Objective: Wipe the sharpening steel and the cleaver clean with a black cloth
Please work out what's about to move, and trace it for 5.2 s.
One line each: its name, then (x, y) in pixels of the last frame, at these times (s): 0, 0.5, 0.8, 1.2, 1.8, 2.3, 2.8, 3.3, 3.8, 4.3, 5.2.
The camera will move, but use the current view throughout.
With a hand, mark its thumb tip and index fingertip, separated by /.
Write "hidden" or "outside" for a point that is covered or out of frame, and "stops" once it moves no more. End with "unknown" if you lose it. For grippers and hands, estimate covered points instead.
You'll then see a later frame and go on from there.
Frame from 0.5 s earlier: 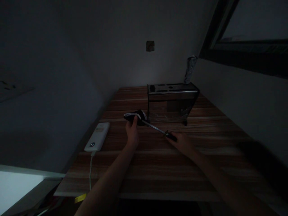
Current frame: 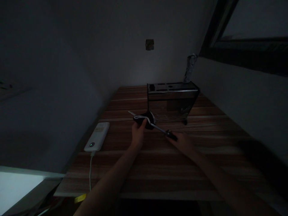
black cloth with white trim: (145, 120) (158, 127) (161, 129) (160, 128) (151, 122) (140, 117) (130, 114) (130, 114) (144, 119) (160, 128) (148, 120)
left hand: (145, 120)/(145, 118) (160, 129)/(158, 125) (166, 134)/(163, 128) (164, 131)/(162, 127) (153, 123)/(151, 120) (140, 117)/(140, 115) (129, 114)/(129, 112) (130, 114)/(130, 112) (144, 119)/(144, 117) (162, 131)/(160, 127) (150, 121)/(148, 119)

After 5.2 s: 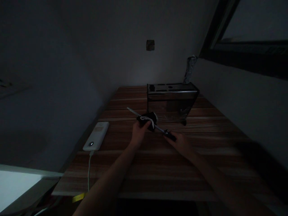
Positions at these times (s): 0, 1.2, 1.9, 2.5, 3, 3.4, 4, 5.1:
black cloth with white trim: (148, 121) (131, 114) (153, 125) (161, 129) (157, 126) (147, 120) (130, 114) (140, 118)
left hand: (149, 122)/(148, 119) (131, 114)/(131, 113) (156, 126)/(154, 124) (165, 134)/(162, 130) (159, 129)/(157, 127) (150, 122)/(148, 120) (130, 114)/(130, 112) (141, 118)/(140, 116)

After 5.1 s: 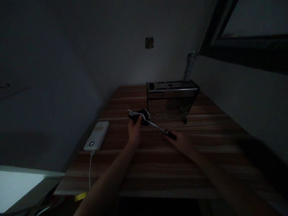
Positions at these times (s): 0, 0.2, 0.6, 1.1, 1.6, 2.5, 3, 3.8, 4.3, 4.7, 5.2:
black cloth with white trim: (140, 116) (149, 121) (161, 128) (160, 127) (143, 117) (126, 113) (129, 113) (157, 125) (160, 127) (144, 117) (126, 111)
left hand: (141, 117)/(140, 115) (150, 121)/(148, 118) (166, 133)/(162, 127) (163, 130)/(161, 127) (144, 118)/(143, 115) (125, 113)/(125, 110) (129, 114)/(129, 111) (160, 129)/(158, 125) (163, 131)/(160, 126) (145, 118)/(144, 116) (125, 111)/(124, 110)

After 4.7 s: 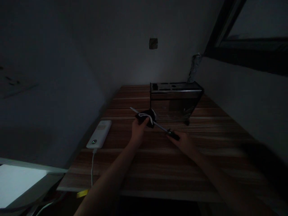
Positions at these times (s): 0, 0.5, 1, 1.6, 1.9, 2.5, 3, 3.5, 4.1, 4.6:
black cloth with white trim: (146, 118) (129, 111) (128, 114) (129, 114) (128, 111) (133, 109) (134, 109) (133, 110) (140, 114) (152, 121)
sharpening steel with black handle: (157, 125) (156, 127) (153, 130) (156, 122) (156, 122) stops
left hand: (148, 118)/(147, 116) (128, 111)/(126, 109) (128, 114)/(128, 113) (129, 113)/(128, 112) (126, 113)/(127, 110) (131, 110)/(133, 109) (131, 109)/(133, 108) (133, 109)/(133, 108) (140, 112)/(138, 110) (154, 121)/(151, 119)

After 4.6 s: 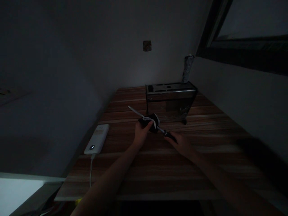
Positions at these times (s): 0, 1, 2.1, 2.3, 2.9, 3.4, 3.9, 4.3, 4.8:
black cloth with white trim: (150, 122) (158, 127) (129, 113) (129, 113) (130, 113) (144, 119) (160, 128) (159, 127) (153, 124)
left hand: (152, 122)/(149, 120) (162, 129)/(159, 125) (129, 112)/(128, 110) (128, 112)/(127, 110) (130, 113)/(130, 110) (145, 118)/(145, 117) (164, 131)/(161, 126) (164, 131)/(161, 126) (157, 124)/(154, 121)

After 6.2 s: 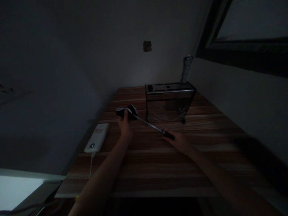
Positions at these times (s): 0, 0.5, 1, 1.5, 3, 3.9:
black cloth with white trim: (127, 112) (129, 112) (148, 121) (158, 127) (126, 112) (129, 112)
left hand: (126, 111)/(126, 109) (129, 112)/(130, 110) (150, 120)/(149, 119) (164, 130)/(160, 125) (125, 110)/(125, 109) (129, 112)/(129, 110)

